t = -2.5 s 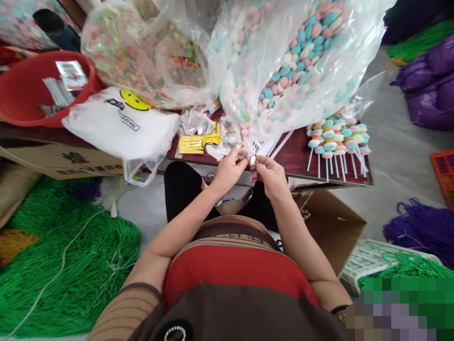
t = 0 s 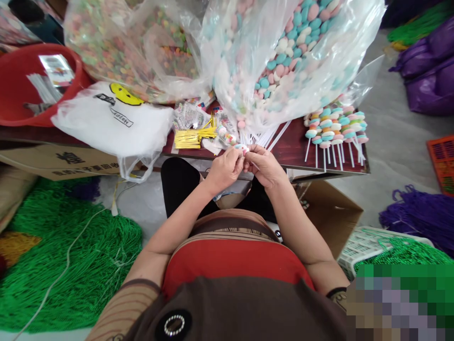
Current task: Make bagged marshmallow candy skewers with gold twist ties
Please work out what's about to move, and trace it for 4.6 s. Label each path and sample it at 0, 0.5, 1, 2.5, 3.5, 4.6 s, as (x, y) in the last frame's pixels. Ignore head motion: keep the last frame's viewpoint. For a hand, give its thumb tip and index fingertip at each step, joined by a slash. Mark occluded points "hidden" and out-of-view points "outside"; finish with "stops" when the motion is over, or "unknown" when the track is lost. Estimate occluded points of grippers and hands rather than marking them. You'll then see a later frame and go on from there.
marshmallow candy skewer: (237, 147) (234, 149) (229, 150) (231, 153) (223, 153) (219, 149)
clear printed candy wrapper: (228, 135) (227, 136) (224, 137) (229, 140) (216, 141) (214, 142)
left hand: (239, 158)/(240, 161) (237, 157)/(236, 160) (229, 159)/(227, 162) (227, 161)/(227, 157) (226, 161)/(226, 150) (222, 167)/(228, 146)
right hand: (239, 153)/(245, 152) (241, 155)/(244, 156) (235, 155)/(234, 155) (229, 158)/(232, 160) (231, 158)/(230, 160) (228, 161)/(230, 163)

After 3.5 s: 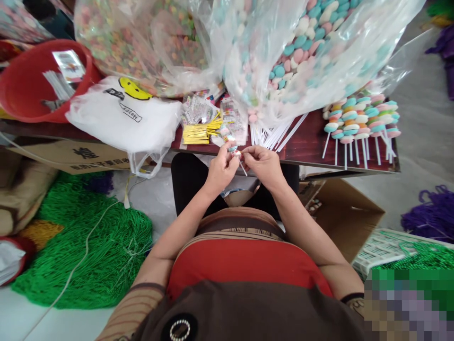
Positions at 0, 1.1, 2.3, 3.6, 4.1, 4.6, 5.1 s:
marshmallow candy skewer: (233, 148) (229, 144) (244, 146) (244, 144) (241, 153) stops
clear printed candy wrapper: (226, 135) (224, 137) (245, 137) (236, 134) (231, 149) stops
left hand: (236, 157)/(236, 145) (231, 163)/(238, 141) (228, 157)/(232, 140) (251, 157)/(246, 161) (218, 130)/(228, 133) (217, 131)/(226, 133) (232, 139)/(236, 133)
right hand: (242, 154)/(240, 155) (238, 157)/(240, 159) (253, 151)/(249, 152) (255, 157)/(249, 161) (257, 163)/(251, 160) (252, 160)/(254, 162) (252, 160)/(250, 163)

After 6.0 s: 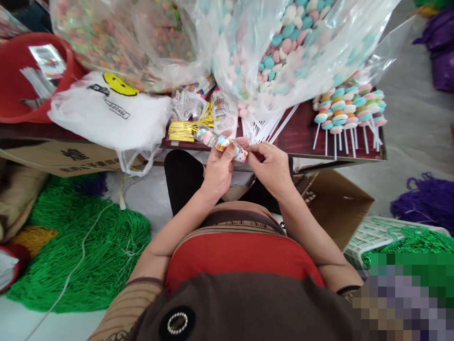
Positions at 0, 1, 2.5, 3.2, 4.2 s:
marshmallow candy skewer: (231, 149) (233, 151) (229, 147) (229, 145) (235, 158)
clear printed candy wrapper: (221, 143) (222, 145) (220, 141) (220, 141) (230, 154)
left hand: (234, 138)/(228, 126) (233, 134)/(229, 146) (242, 138)/(234, 148) (229, 129)/(230, 144) (223, 132)/(226, 130)
right hand: (250, 154)/(242, 154) (246, 149)/(242, 152) (247, 152)/(241, 155) (250, 159)/(244, 159) (243, 166)/(246, 171)

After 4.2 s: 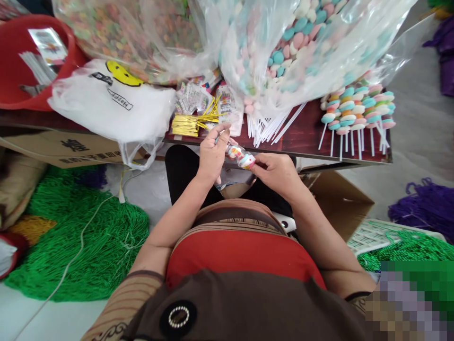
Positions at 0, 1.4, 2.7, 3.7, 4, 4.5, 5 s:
marshmallow candy skewer: (238, 154) (235, 155) (248, 150) (252, 149) (250, 147) stops
clear printed candy wrapper: (233, 151) (231, 153) (242, 154) (251, 150) (249, 148) stops
left hand: (228, 128)/(231, 126) (222, 125)/(223, 119) (234, 144)/(233, 143) (251, 157)/(250, 140) (250, 157)/(249, 137) (250, 154)/(249, 138) (253, 155)/(251, 140)
right hand: (247, 163)/(249, 169) (251, 156)/(252, 157) (263, 144)/(264, 142) (258, 155)/(263, 157) (262, 149)/(260, 151) (259, 154)/(251, 154) (266, 148)/(262, 148)

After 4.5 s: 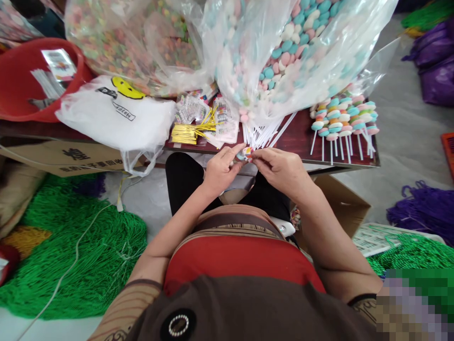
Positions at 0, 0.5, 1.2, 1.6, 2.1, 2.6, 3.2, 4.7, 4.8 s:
marshmallow candy skewer: (244, 153) (245, 154) (247, 159) (247, 156) (247, 157) (243, 160) (249, 181) (246, 168) (245, 167)
clear printed candy wrapper: (243, 154) (243, 155) (246, 159) (246, 157) (247, 158) (243, 160) (249, 181) (246, 168) (245, 167)
left hand: (246, 160)/(245, 145) (249, 161)/(247, 147) (241, 161)/(245, 145) (240, 160)/(243, 143) (240, 158)/(241, 142) (252, 171)/(250, 159) (253, 198)/(254, 185) (254, 182)/(253, 172) (254, 182)/(253, 172)
right hand: (255, 160)/(247, 160) (260, 154)/(257, 155) (252, 161)/(254, 163) (253, 160)/(255, 163) (245, 157)/(250, 164) (301, 130)/(299, 126) (252, 176)/(251, 176) (256, 176)/(253, 175) (256, 174)/(256, 174)

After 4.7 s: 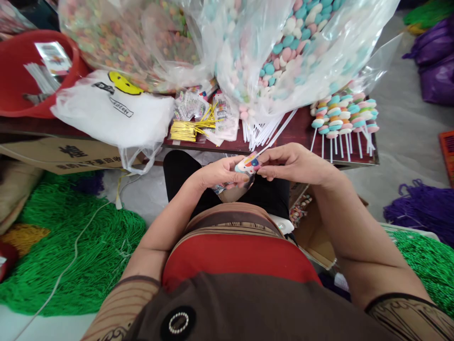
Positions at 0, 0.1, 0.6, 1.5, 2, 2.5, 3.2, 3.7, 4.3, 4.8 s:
marshmallow candy skewer: (245, 166) (245, 165) (247, 162) (247, 149) (238, 158) (235, 162) (232, 161) (230, 169) (229, 165) (226, 166)
clear printed candy wrapper: (245, 166) (245, 165) (247, 162) (243, 147) (233, 155) (231, 158) (230, 159) (229, 166) stops
left hand: (254, 179)/(253, 170) (254, 179)/(253, 170) (252, 176)/(250, 167) (216, 120)/(194, 92) (206, 115)/(216, 126) (206, 119)/(215, 122) (205, 115)/(216, 120) (215, 116)/(223, 118) (212, 125)/(213, 117) (205, 124)/(209, 126)
right hand: (255, 173)/(253, 173) (256, 171)/(256, 172) (271, 158)/(266, 156) (267, 159)/(261, 161) (253, 173)/(251, 181) (243, 181)/(237, 182) (255, 189)/(244, 177) (244, 198)/(233, 181) (238, 192)/(231, 170) (250, 177)/(244, 171)

